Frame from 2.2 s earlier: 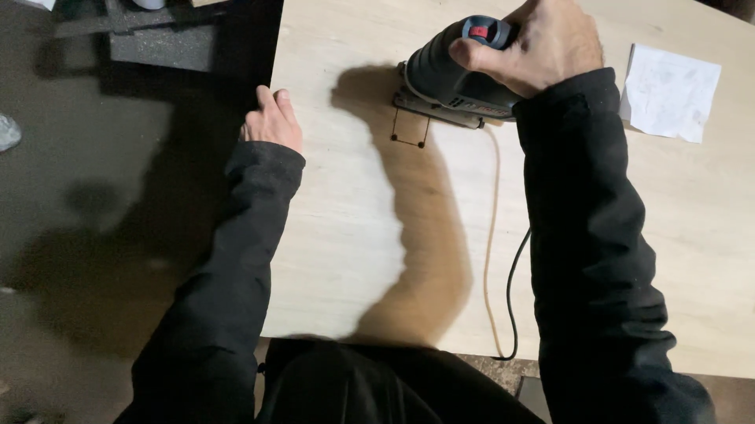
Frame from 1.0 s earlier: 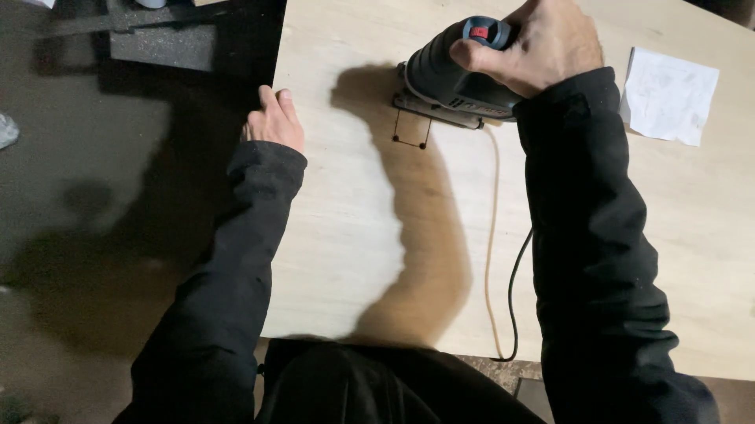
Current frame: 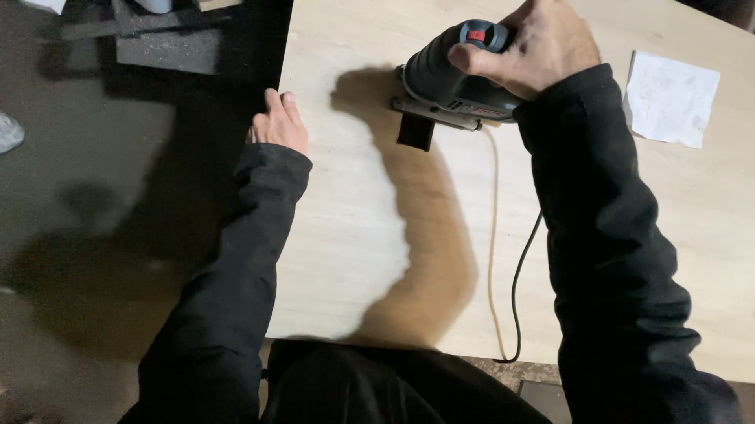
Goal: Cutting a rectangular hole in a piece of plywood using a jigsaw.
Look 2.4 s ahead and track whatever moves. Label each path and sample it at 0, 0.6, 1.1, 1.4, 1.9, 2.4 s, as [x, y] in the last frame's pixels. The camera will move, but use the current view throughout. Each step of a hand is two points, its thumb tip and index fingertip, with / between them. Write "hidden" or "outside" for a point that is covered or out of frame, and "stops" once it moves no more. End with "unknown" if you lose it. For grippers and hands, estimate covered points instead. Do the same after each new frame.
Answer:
blue corded jigsaw: [457, 77] [467, 95] [579, 126] [660, 248] [657, 349] [660, 299]
left hand: [290, 94]/[279, 103] [289, 95]/[279, 105] [286, 104]/[276, 114] [292, 124]/[270, 113] [374, 277]/[364, 244] [346, 289]/[328, 265]
right hand: [462, 63]/[507, 50] [466, 105]/[506, 86] [619, 146]/[630, 156] [742, 315]/[678, 287] outside/[668, 383] [714, 381]/[657, 327]

